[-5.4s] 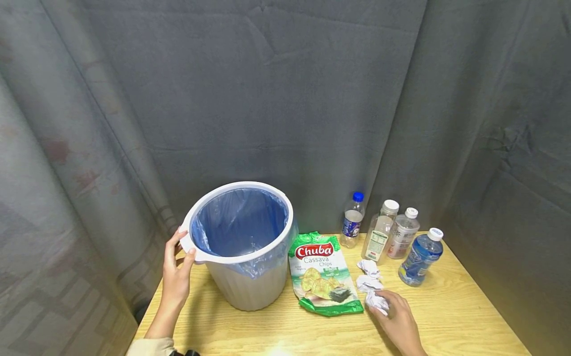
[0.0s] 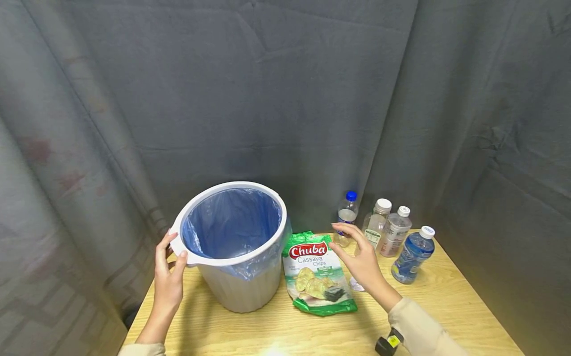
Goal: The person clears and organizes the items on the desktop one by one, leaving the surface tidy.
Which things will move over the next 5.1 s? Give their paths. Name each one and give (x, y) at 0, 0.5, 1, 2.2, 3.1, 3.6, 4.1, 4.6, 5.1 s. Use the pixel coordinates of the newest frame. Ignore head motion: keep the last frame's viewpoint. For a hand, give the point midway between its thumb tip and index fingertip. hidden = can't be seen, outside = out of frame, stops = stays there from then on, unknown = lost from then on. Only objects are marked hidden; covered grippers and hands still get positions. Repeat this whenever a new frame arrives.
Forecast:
flattened crumpled white paper: (357, 285) (357, 285) (357, 285) (357, 285) (363, 280) (362, 282) (363, 280) (358, 275) (348, 269)
right hand: (336, 239) (354, 248) (365, 262) (372, 280) (372, 284) (371, 285) (373, 284) (367, 280) (359, 275)

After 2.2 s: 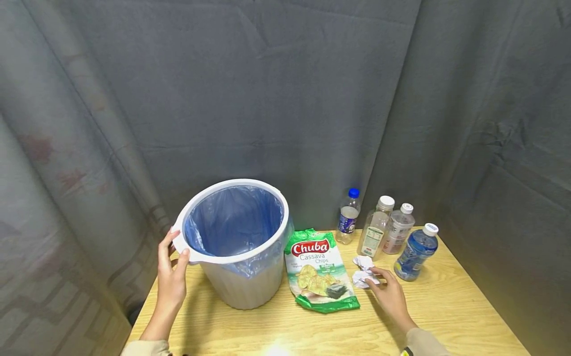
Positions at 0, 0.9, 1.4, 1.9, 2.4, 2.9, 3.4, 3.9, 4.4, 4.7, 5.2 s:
flattened crumpled white paper: (364, 280) (366, 279) (365, 280) (366, 279) (362, 274) (352, 268) (339, 260) (331, 252) (319, 243) (310, 237) (288, 226)
right hand: (374, 278) (374, 282) (374, 283) (375, 282) (370, 278) (362, 273) (352, 265) (339, 258) (327, 249) (319, 242) (299, 230)

